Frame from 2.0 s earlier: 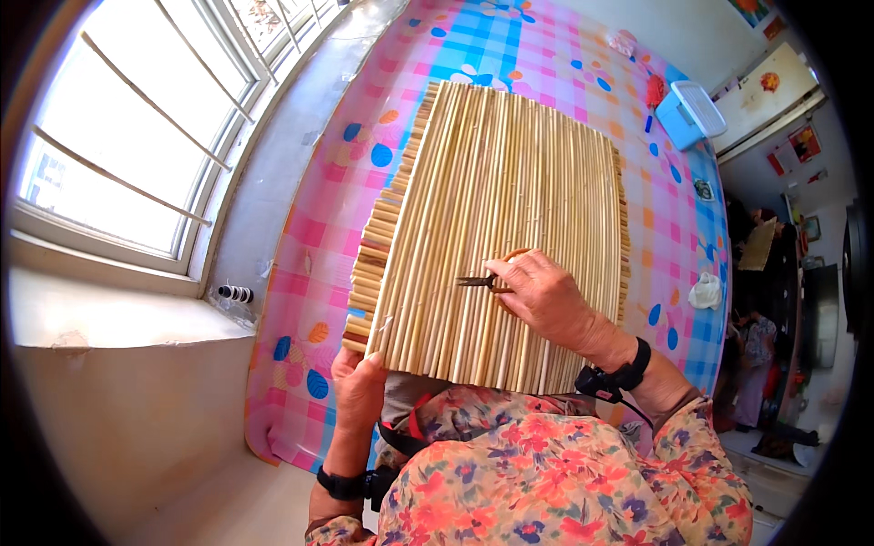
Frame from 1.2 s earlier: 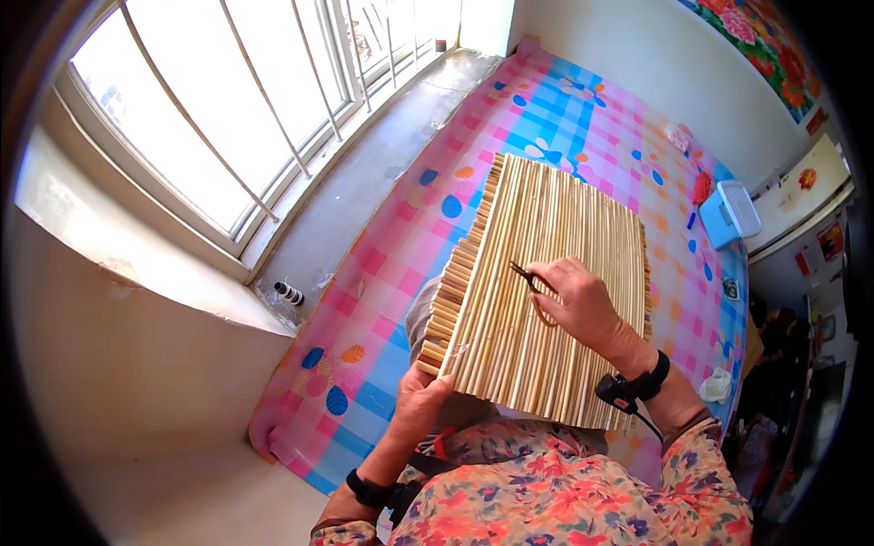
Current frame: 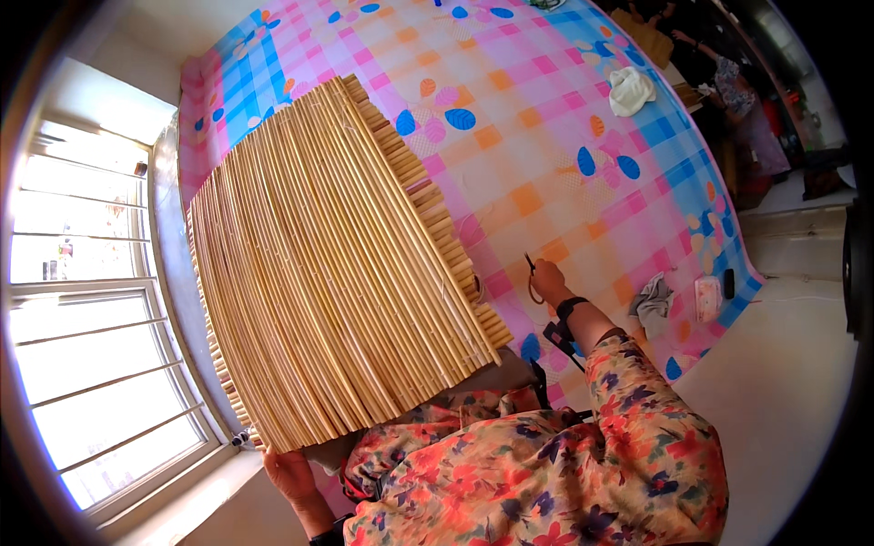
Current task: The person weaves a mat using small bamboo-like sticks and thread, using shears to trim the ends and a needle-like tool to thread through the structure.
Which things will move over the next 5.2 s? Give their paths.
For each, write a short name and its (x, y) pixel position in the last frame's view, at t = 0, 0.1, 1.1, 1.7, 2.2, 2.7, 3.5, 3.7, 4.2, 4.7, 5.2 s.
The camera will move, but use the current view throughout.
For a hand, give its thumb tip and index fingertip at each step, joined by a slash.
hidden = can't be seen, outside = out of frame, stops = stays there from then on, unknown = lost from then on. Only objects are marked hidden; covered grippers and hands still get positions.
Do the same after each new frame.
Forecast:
bamboo stick mat: (332, 266) (332, 265) (332, 264) (339, 283) (342, 280) (335, 272) (260, 310) (258, 313) (258, 318) (259, 316) (264, 309)
needle with white thread: hidden hidden hidden hidden (520, 231) (473, 265) (327, 365) (279, 396) (273, 404) stops
left hand: (268, 451)/(263, 432) (265, 452)/(262, 433) (270, 452)/(272, 433) (270, 476)/(268, 456) (269, 473)/(266, 453) (278, 443)/(270, 420) (299, 415)/(290, 394) (299, 412)/(291, 391) (294, 414)/(286, 390) stops
right hand: (531, 273)/(536, 271) (528, 274)/(533, 272) (530, 241)/(529, 238) (492, 244)/(493, 239) (528, 226)/(531, 226) (564, 169)/(562, 162) (284, 394)/(277, 389) (282, 396)/(276, 388) (271, 402)/(279, 400) (283, 403)/(286, 393) (283, 410)/(292, 400)

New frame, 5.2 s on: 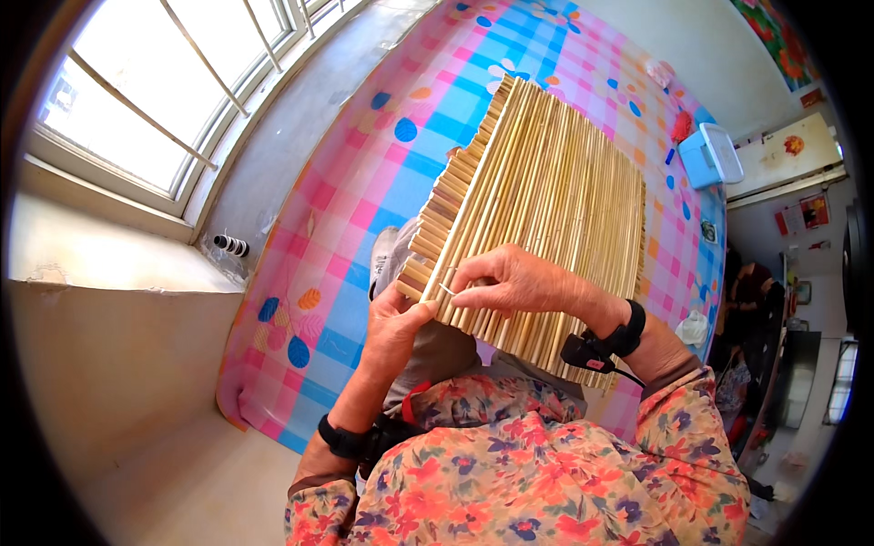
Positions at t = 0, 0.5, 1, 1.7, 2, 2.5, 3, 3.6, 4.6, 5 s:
bamboo stick mat: (541, 222) (546, 224) (547, 218) (564, 210) (673, 176) (720, 212) (560, 244) (549, 252) (539, 240) (539, 239)
needle with white thread: (448, 289) (466, 298) (457, 303) hidden hidden hidden hidden (520, 333) (498, 332) (495, 332)
left hand: (434, 303)/(435, 271) (435, 303)/(435, 272) (430, 306)/(433, 276) (447, 280)/(450, 233) (603, 259)/(617, 158) (652, 326)/(710, 316) (482, 363)/(519, 355) (457, 356)/(484, 346) (460, 351)/(480, 340) (453, 345)/(473, 333)
right hand: (459, 301)/(461, 298) (495, 313)/(484, 320) (483, 324)/(471, 329) (586, 245)/(575, 221) (694, 199)/(679, 159) (711, 251)/(709, 213) (545, 328)/(550, 301) (539, 362)/(537, 350) (509, 337)/(512, 330) (503, 338)/(510, 327)

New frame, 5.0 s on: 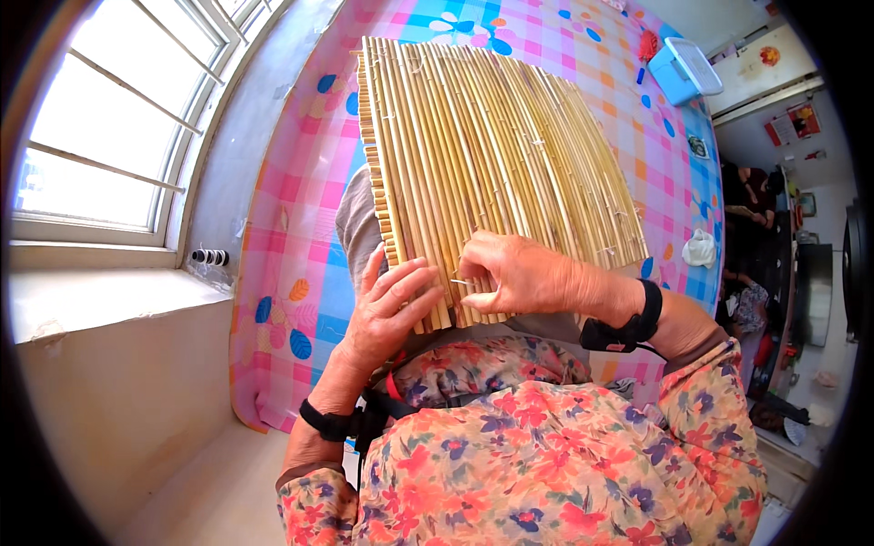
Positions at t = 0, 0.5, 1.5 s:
right hand: (472, 288)/(477, 274) (483, 294)/(486, 290) (485, 305)/(487, 314)

